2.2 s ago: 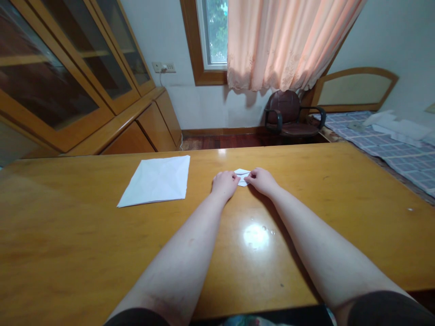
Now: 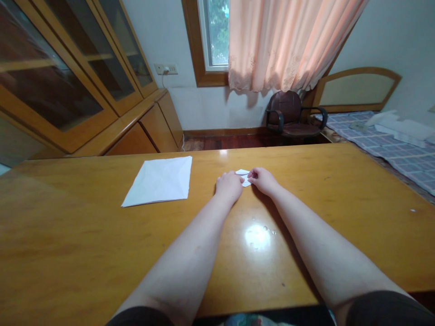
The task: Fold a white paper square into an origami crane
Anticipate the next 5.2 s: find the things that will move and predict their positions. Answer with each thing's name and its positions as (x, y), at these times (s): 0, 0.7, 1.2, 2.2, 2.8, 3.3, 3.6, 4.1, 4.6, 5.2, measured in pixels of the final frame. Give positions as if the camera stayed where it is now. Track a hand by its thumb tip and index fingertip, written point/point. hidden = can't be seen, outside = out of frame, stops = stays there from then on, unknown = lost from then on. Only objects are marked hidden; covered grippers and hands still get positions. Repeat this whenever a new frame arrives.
left hand: (240, 182)/(244, 183) (243, 180)/(243, 181) (244, 180)/(242, 180) (233, 179)/(235, 168) (234, 176)/(235, 174) (239, 181)/(237, 178) (239, 181)/(237, 179) (238, 178)/(239, 178) (237, 179)/(239, 179) (227, 175)/(224, 168)
right hand: (250, 180)/(249, 179) (252, 175)/(243, 172) (246, 179)/(240, 176) (245, 179)/(240, 176) (246, 180)/(241, 176) (244, 181)/(244, 173) (248, 181)/(246, 172) (248, 179)/(244, 177) stops

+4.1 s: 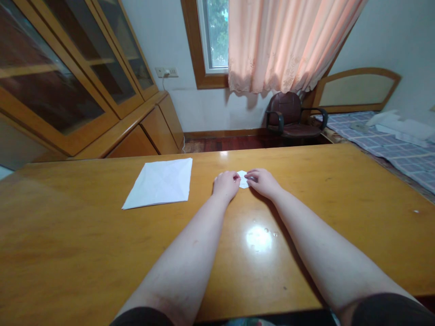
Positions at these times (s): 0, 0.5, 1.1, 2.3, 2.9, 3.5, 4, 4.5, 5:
folded white origami paper: (243, 179) (243, 180) (241, 180) (247, 171) (244, 177) (242, 178) (243, 179) (242, 179) (244, 173)
left hand: (239, 179)/(239, 180) (238, 180)/(240, 180) (227, 176)/(225, 170) (242, 172)/(245, 173) (234, 174)/(231, 162) (235, 179)/(235, 176) (237, 180)/(237, 179) (237, 177)/(238, 172) (240, 175)/(222, 157)
right hand: (249, 181)/(245, 178) (248, 181)/(245, 179) (245, 184)/(246, 180) (251, 171)/(252, 174) (249, 176)/(248, 177) (244, 183)/(249, 184) (248, 180)/(248, 179) (248, 180)/(244, 174) (250, 175)/(248, 175)

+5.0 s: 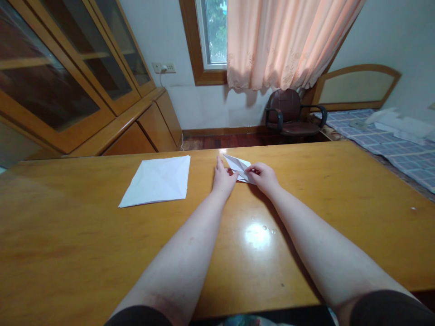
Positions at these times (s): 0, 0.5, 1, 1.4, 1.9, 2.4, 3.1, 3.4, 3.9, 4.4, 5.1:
folded white origami paper: (242, 170) (240, 166) (243, 164) (246, 164) (244, 169) (244, 168) (248, 176) (249, 178) (243, 174) (242, 176) (240, 171)
left hand: (238, 173)/(220, 155) (244, 172)/(242, 168) (245, 168)/(247, 165) (245, 170)/(249, 168) (244, 174)/(241, 170) (241, 171)/(238, 160) (247, 178)/(246, 162) (249, 180)/(247, 162) (238, 178)/(237, 162) (235, 177)/(240, 178) (238, 177)/(238, 178)
right hand: (248, 172)/(246, 172) (248, 172)/(244, 169) (248, 170)/(247, 166) (249, 168)/(249, 167) (250, 169)/(245, 173) (247, 170)/(246, 169) (251, 165)/(252, 170) (252, 166)/(253, 171) (250, 172)/(253, 165) (247, 178)/(242, 177) (244, 178)/(243, 174)

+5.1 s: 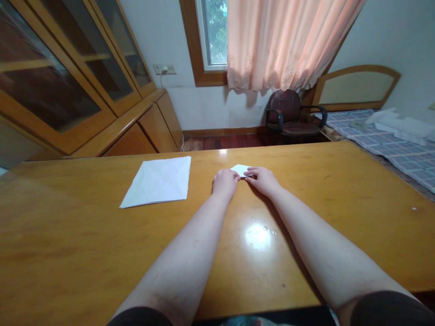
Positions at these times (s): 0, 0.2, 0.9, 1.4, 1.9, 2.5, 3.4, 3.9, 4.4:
right hand: (244, 178)/(244, 175) (246, 176)/(246, 177) (245, 176)/(248, 178) (247, 176)/(250, 179) (247, 177)/(251, 180) (248, 177)/(253, 179) (258, 175)/(253, 172) (247, 175)/(249, 178) (246, 177)/(249, 180)

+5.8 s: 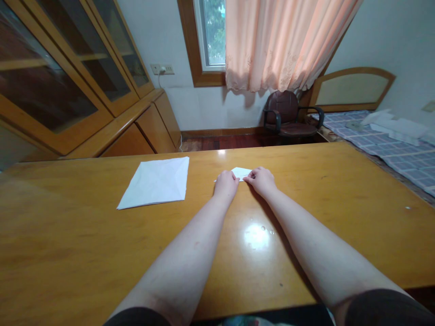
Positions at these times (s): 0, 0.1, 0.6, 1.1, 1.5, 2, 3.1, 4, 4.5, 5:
left hand: (238, 179)/(236, 181) (238, 179)/(236, 181) (238, 179)/(236, 181) (238, 179)/(236, 181) (238, 179)/(236, 181) (238, 180)/(234, 182) (231, 175)/(231, 179) (228, 183)/(231, 176) stops
right hand: (245, 178)/(249, 180) (245, 178)/(250, 180) (246, 176)/(251, 180) (250, 176)/(255, 178) (242, 178)/(246, 180) (242, 180)/(247, 180) (244, 178)/(247, 180) (244, 179)/(245, 179) (243, 179)/(241, 179) (242, 180)/(240, 179)

